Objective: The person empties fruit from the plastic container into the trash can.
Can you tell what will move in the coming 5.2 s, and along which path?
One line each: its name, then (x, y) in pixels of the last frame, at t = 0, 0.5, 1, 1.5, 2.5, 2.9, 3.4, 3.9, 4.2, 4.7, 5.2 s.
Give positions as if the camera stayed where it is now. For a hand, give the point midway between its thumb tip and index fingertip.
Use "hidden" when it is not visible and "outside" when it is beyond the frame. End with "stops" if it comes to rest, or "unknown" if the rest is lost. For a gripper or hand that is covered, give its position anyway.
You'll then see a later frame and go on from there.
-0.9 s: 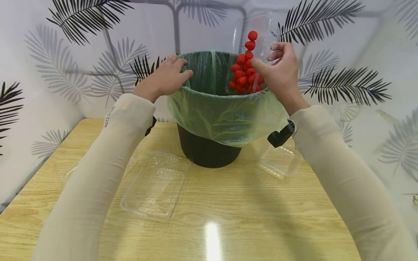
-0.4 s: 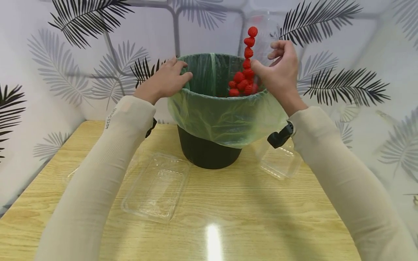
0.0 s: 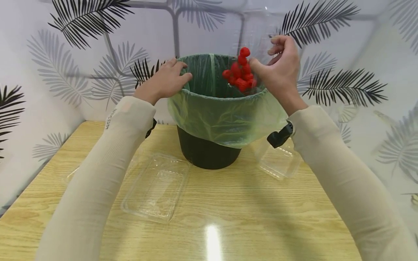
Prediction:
clear plastic container: (250, 49) (249, 50) (248, 51) (248, 51) (272, 47) (296, 46) (329, 56) (332, 85) (326, 102) (311, 131) (290, 156)
right hand: (258, 56) (256, 55) (252, 57) (253, 57) (275, 44) (300, 41) (335, 58) (333, 91) (323, 108) (312, 132) (297, 154)

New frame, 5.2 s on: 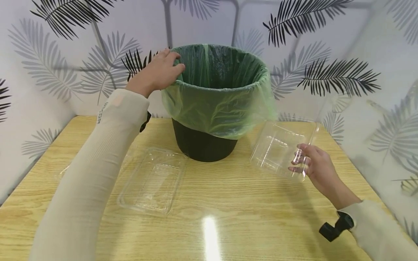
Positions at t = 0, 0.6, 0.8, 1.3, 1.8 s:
clear plastic container: (285, 148) (264, 178) (259, 186) (248, 195) hidden
right hand: (292, 146) (269, 167) (264, 173) (258, 178) unknown

